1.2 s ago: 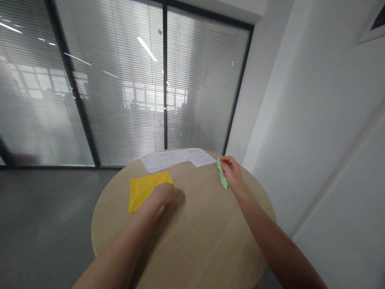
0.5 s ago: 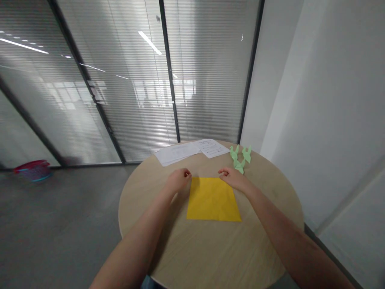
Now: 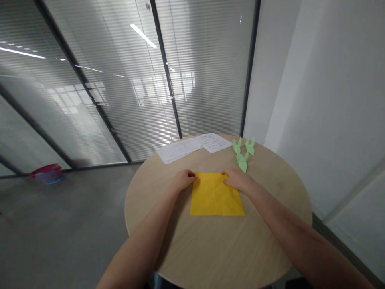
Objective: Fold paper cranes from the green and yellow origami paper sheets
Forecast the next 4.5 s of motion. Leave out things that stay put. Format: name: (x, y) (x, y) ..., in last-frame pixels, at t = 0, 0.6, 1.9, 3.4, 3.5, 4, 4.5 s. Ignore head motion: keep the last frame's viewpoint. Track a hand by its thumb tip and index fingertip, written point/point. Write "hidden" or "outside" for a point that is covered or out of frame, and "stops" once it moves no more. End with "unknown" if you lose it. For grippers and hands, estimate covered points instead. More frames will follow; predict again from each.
yellow origami paper sheet: (216, 193) (205, 177) (207, 169) (204, 167) (204, 166) (206, 172) (205, 185)
left hand: (195, 178)/(196, 178) (191, 167)/(195, 164) (191, 165)/(193, 167) (186, 160)/(184, 165) (186, 160)/(183, 165) (188, 161)/(184, 161) (200, 175)/(200, 176)
right hand: (226, 181)/(221, 176) (221, 167)/(222, 157) (221, 169)/(217, 167) unknown

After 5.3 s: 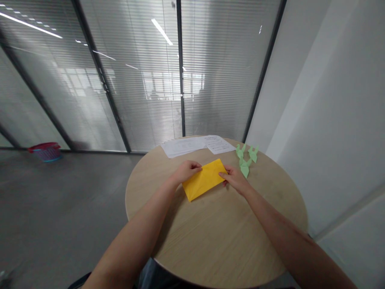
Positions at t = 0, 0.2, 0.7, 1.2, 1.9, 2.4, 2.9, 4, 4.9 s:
yellow origami paper sheet: (205, 180) (205, 180) (204, 179) (208, 174) (218, 172) (214, 170) (210, 165) (206, 186) (211, 176)
left hand: (202, 170)/(203, 172) (201, 169)/(203, 170) (201, 167)/(200, 172) (203, 164)/(204, 167) (195, 155)/(199, 159) (204, 165)/(205, 158) (194, 162)/(198, 160) (206, 173)/(205, 177) (195, 171)/(191, 176)
right hand: (218, 175)/(215, 169) (219, 175)/(215, 169) (221, 170)/(217, 166) (219, 171)/(216, 167) (224, 171)/(222, 172) (224, 171)/(222, 171) (227, 165)/(225, 163) (217, 172)/(216, 168) (224, 167)/(221, 165)

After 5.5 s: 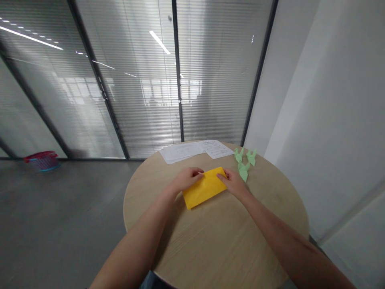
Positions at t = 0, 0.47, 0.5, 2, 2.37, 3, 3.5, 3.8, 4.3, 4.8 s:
yellow origami paper sheet: (205, 188) (201, 190) (201, 189) (200, 190) (200, 192) (195, 186) (196, 186) (198, 188) (202, 188) (204, 192)
left hand: (202, 174)/(203, 175) (200, 176)/(203, 177) (200, 176)/(203, 177) (200, 176)/(201, 176) (201, 179)/(204, 179) (194, 172)/(197, 172) (194, 171)/(197, 172) (196, 173)/(199, 174) (201, 175)/(202, 180) (204, 182)/(199, 187)
right hand: (218, 175)/(216, 174) (216, 181)/(211, 178) (216, 181)/(211, 177) (222, 180)/(213, 173) (214, 185)/(212, 187) (218, 179)/(219, 184) (225, 172)/(224, 175) (219, 177)/(214, 175) (217, 178)/(216, 183) (216, 181)/(214, 180)

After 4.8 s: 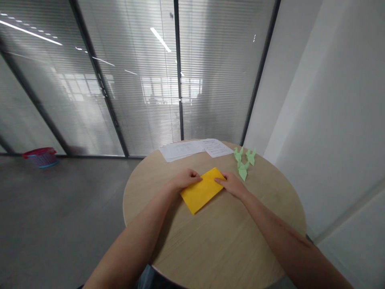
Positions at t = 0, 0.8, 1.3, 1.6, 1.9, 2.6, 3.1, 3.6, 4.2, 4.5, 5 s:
yellow origami paper sheet: (203, 190) (212, 173) (212, 171) (214, 168) (214, 166) (206, 166) (207, 168) (208, 179) (208, 181) (203, 175) (199, 173)
left hand: (203, 180)/(198, 186) (191, 169)/(189, 172) (196, 166)/(197, 166) (199, 171)/(200, 171) (200, 173)/(198, 175) (195, 169)/(196, 168) (193, 167)/(194, 164) (205, 172)/(207, 172) (206, 176)/(208, 178) (199, 169)/(201, 171) (192, 165)/(195, 167)
right hand: (215, 180)/(213, 179) (225, 168)/(224, 168) (225, 168)/(224, 168) (227, 167)/(226, 165) (228, 167)/(227, 163) (220, 175)/(216, 167) (220, 173)/(216, 171) (214, 178)/(213, 175) (213, 179)/(212, 180) (217, 177)/(216, 177) (219, 173)/(219, 174)

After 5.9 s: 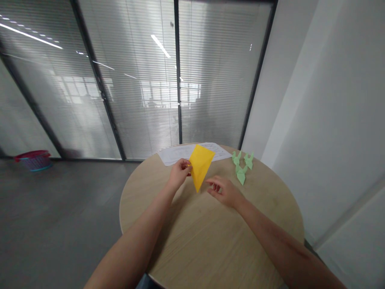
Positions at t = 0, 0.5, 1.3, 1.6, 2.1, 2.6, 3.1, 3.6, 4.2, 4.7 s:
yellow origami paper sheet: (201, 165) (206, 181) (208, 180) (205, 182) (199, 187) (200, 188) (204, 189) (206, 193) (199, 184) (192, 174)
left hand: (193, 167)/(190, 165) (199, 176)/(201, 167) (204, 184)/(204, 184) (203, 177)/(204, 181) (200, 173)/(202, 177) (201, 175)/(200, 180) (204, 176)/(203, 177) (208, 180)/(207, 182) (200, 172)/(198, 175) (191, 164)/(190, 166)
right hand: (209, 190)/(205, 183) (218, 175)/(216, 167) (216, 179)/(214, 174) (215, 181)/(210, 175) (219, 189)/(205, 182) (211, 192)/(206, 186) (211, 184)/(212, 185) (213, 185)/(213, 187) (216, 187)/(216, 189) (220, 185)/(219, 186)

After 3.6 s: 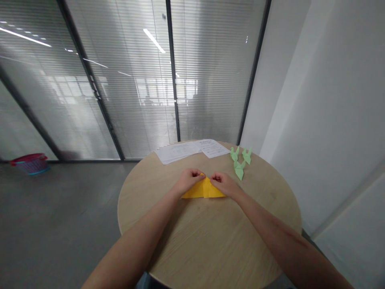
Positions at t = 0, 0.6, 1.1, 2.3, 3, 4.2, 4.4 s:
yellow origami paper sheet: (205, 189) (197, 181) (190, 172) (202, 192) (202, 189) (200, 183) (199, 175)
left hand: (206, 177)/(205, 179) (197, 169)/(196, 172) (188, 162)/(187, 164) (202, 179)/(203, 180) (202, 174)/(201, 175) (203, 179)/(203, 179) (199, 171)/(198, 171)
right hand: (211, 181)/(211, 183) (214, 184)/(214, 186) (218, 181)/(218, 182) (209, 183)/(209, 186) (210, 181)/(210, 184) (210, 181)/(208, 177) (215, 171)/(216, 165)

